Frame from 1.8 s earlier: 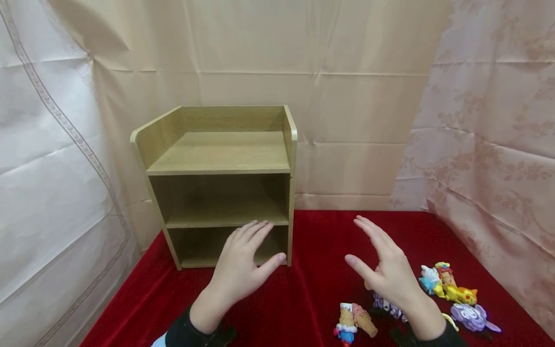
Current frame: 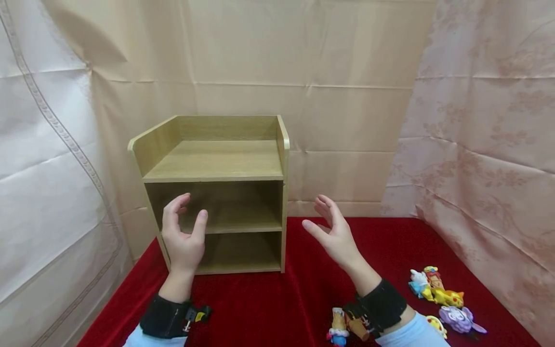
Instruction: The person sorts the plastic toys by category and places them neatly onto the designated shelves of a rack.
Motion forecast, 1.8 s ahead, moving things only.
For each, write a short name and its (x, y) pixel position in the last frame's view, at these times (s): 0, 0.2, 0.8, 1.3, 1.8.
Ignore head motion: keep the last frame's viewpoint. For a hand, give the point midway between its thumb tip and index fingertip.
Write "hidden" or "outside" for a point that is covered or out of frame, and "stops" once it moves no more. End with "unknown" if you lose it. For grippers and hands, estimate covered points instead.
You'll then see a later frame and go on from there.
left hand: (196, 203) (185, 202) (160, 196) (156, 193) (163, 199)
right hand: (312, 209) (307, 207) (294, 201) (286, 196) (278, 194)

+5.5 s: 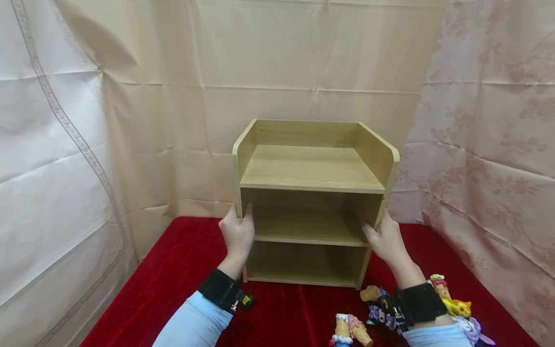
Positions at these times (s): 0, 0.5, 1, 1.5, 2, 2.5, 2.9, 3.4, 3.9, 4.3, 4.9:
left hand: (250, 201) (249, 202) (248, 203) (247, 205) (245, 210) (243, 217) stops
right hand: (368, 213) (368, 214) (366, 216) (369, 216) (378, 223) (385, 229) (387, 232) (385, 235) (381, 249) (373, 264) (351, 285)

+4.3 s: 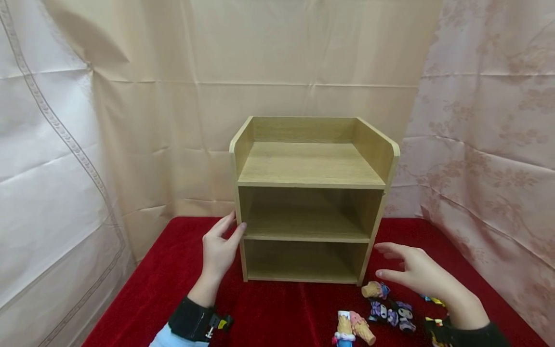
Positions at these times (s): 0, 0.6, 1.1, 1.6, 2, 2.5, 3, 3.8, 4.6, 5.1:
blue and white ice cream cone toy with red top: (344, 330) (344, 330) (344, 330) (344, 330) (344, 330) (343, 339) (342, 338) (332, 316) (327, 287) (324, 277)
right hand: (375, 261) (353, 283) (342, 307) (340, 333) (343, 341) (338, 341) (338, 343) (329, 318) (322, 290) (320, 275)

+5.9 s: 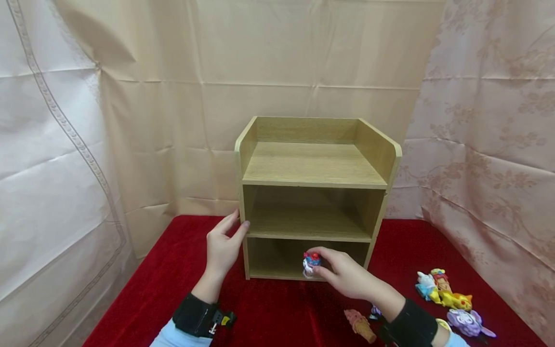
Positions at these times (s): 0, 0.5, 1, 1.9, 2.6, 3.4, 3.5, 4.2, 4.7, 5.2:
blue and white ice cream cone toy with red top: (310, 264) (298, 264) (288, 260) (273, 254) (266, 255) stops
right hand: (308, 261) (296, 259) (287, 255) (272, 246) (266, 250) (263, 253) (263, 253) (263, 253) (265, 252) (275, 252)

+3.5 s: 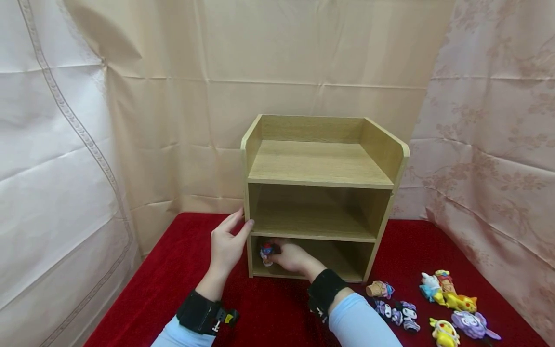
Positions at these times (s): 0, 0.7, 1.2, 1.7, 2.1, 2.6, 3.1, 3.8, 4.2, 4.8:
right hand: (267, 251) (267, 252) (268, 250) (279, 251) (287, 254) (293, 259) (306, 258) (331, 255) (339, 258) (349, 269)

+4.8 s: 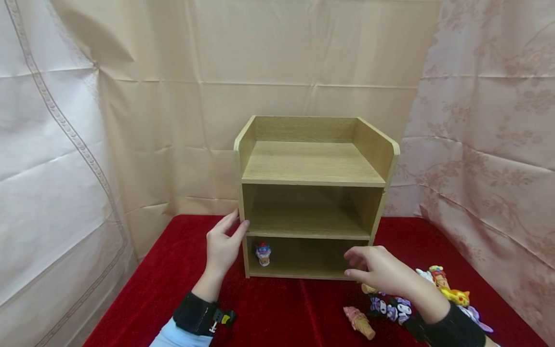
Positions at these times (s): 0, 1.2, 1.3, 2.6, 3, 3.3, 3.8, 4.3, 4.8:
pink ice cream cone toy: (359, 322) (359, 322) (359, 322) (352, 314) (353, 312) (352, 312) (351, 312) (349, 306) (347, 296)
right hand: (344, 268) (349, 308) (349, 311) (354, 323) (358, 316) (357, 320) (356, 318) (350, 312) (345, 301)

